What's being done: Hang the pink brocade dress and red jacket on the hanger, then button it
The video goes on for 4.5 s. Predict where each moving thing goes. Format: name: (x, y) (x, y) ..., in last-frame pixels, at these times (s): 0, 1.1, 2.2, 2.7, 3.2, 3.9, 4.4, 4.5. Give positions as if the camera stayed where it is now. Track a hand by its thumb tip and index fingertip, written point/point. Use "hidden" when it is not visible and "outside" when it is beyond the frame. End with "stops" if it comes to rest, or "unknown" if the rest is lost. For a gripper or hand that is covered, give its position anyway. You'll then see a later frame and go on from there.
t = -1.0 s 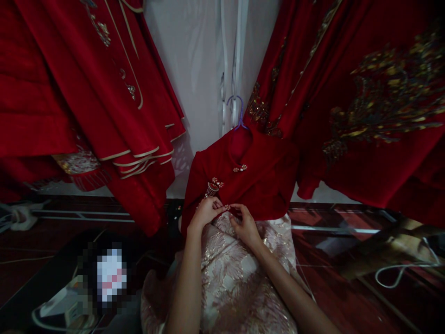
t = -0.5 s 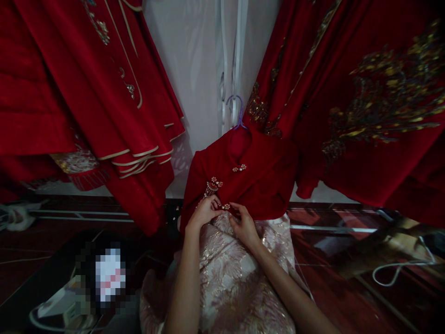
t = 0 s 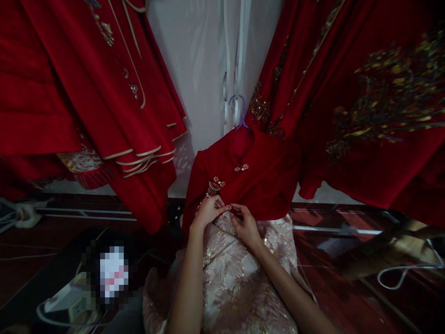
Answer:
red jacket: (243, 181) (248, 178) (257, 178) (258, 175) (249, 151) (234, 169) (210, 197) (210, 197)
pink brocade dress: (233, 274) (233, 274) (233, 274) (233, 274) (233, 274) (247, 247) stops
purple wire hanger: (243, 127) (243, 127) (243, 127) (243, 127) (243, 127) (249, 141) stops
left hand: (230, 208)/(225, 207) (228, 182)/(231, 185) (247, 168)/(248, 169) (239, 163)/(238, 169) unknown
right hand: (234, 216)/(232, 205) (240, 216)/(243, 213) (261, 235)/(256, 225) (241, 153)/(252, 148) (279, 139)/(292, 140) (294, 142)/(291, 143) (295, 142)/(293, 141) (295, 142)/(293, 141)

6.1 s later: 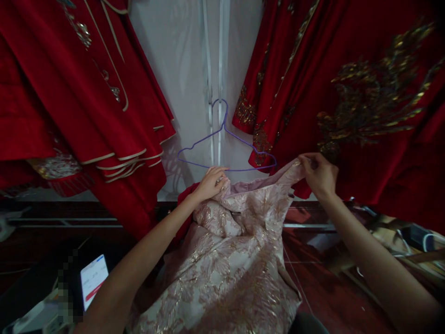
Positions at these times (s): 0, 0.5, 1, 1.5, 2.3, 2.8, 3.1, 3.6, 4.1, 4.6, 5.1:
red jacket: (185, 199) (185, 199) (185, 199) (185, 199) (185, 199) (185, 204) (186, 206) (180, 189) (201, 172) (188, 185) (200, 169)
pink brocade dress: (233, 255) (235, 256) (233, 248) (232, 246) (231, 243) (234, 234) (234, 235) (237, 235) (239, 240) (234, 232) (227, 268)
left hand: (227, 180)/(228, 182) (232, 180)/(233, 183) (189, 160)/(190, 162) (177, 169)/(179, 170) (191, 154)/(192, 155) (198, 176)/(197, 176) (194, 197)/(196, 194) (188, 165)/(189, 167) (216, 128)/(218, 129) (197, 144)/(198, 150) (209, 133)/(211, 139)
right hand: (303, 158)/(301, 155) (283, 145)/(281, 144) (265, 141)/(266, 139) (263, 142)/(266, 139) (260, 142)/(266, 146) (262, 136)/(270, 146) (261, 136)/(268, 146) (263, 136)/(270, 147) (261, 139)/(265, 148) (232, 155)/(235, 157) (231, 164)/(231, 163)

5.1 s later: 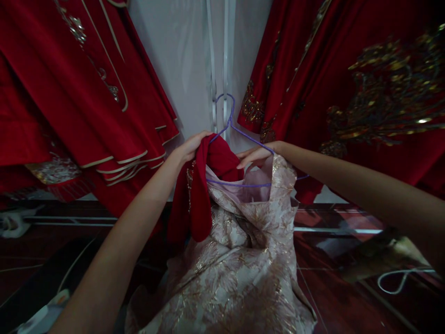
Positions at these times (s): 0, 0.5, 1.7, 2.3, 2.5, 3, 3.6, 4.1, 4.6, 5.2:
red jacket: (200, 184) (214, 168) (234, 171) (237, 179) (239, 185) (237, 192) (237, 193) (239, 194) (237, 191) (237, 190)
purple wire hanger: (231, 151) (232, 128) stops
left hand: (213, 134)/(216, 140) (202, 139)/(205, 143) (202, 145)/(201, 145) (225, 178)/(227, 175) (230, 180)/(230, 170) (229, 184)/(227, 179) (232, 187)/(236, 181) (236, 185)/(237, 184) (237, 185)/(237, 183) (218, 193)/(237, 194)
right hand: (238, 168)/(237, 167) (268, 146)/(266, 144) (240, 175)/(241, 173) (238, 181)/(238, 178) (235, 181)/(237, 176) (238, 183)/(239, 176) (239, 180)/(240, 178) (239, 183)/(239, 175) (239, 188)/(242, 172) (245, 208)/(243, 196)

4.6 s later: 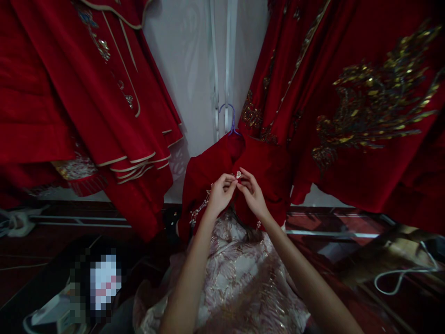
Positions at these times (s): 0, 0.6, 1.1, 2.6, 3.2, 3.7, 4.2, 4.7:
left hand: (237, 182)/(237, 181) (220, 189)/(237, 192) (231, 208)/(231, 204) (219, 193)/(215, 186) (214, 190)/(213, 186) (209, 193)/(209, 190) (211, 211)/(209, 207) (223, 212)/(222, 208)
right hand: (239, 185)/(242, 171) (244, 203)/(242, 193) (232, 211)/(237, 205) (222, 188)/(219, 185) (219, 188)/(214, 185) (224, 190)/(218, 186) (243, 213)/(242, 205) (240, 213)/(242, 212)

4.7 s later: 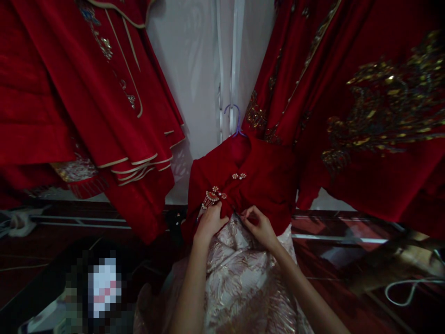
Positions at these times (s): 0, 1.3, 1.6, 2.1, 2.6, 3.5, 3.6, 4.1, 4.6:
left hand: (227, 216)/(225, 212) (234, 216)/(233, 212) (234, 213)/(233, 211) (232, 213)/(232, 211) (233, 215)/(233, 214) (234, 218)/(233, 215) (235, 219)/(233, 215) (238, 218)/(234, 216) (218, 195)/(220, 193)
right hand: (244, 217)/(247, 217) (237, 211)/(237, 211) (238, 210)/(236, 210) (238, 210)/(235, 208) (239, 212)/(234, 207) (248, 214)/(245, 210) (244, 218)/(242, 211) (240, 222)/(238, 213) (247, 222)/(246, 216)

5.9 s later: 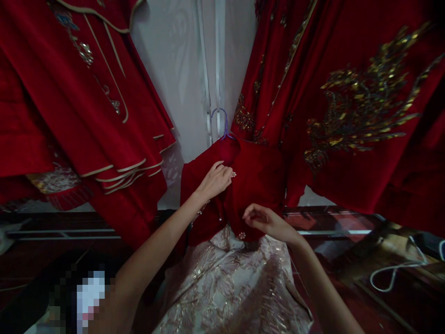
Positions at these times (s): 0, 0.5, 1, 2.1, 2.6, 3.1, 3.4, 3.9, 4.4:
red jacket: (234, 187) (232, 183) (226, 163) (185, 216) stops
pink brocade dress: (233, 280) (233, 280) (233, 280) (236, 261) (236, 262) (238, 261) (237, 258) stops
purple wire hanger: (226, 135) (226, 135) (226, 135) (226, 135) (226, 135) (227, 154) stops
left hand: (231, 176)/(233, 178) (218, 173)/(213, 178) (198, 170)/(196, 168) (212, 179)/(212, 180) (212, 184)/(215, 188) (229, 183)/(234, 185) (193, 174)/(191, 173) (180, 180)/(180, 179) (197, 162)/(196, 162)
right hand: (248, 221)/(247, 217) (226, 162)/(242, 157) (266, 145)/(272, 159) (275, 165)/(274, 166) (298, 156)/(295, 156) (268, 143)/(267, 146) stops

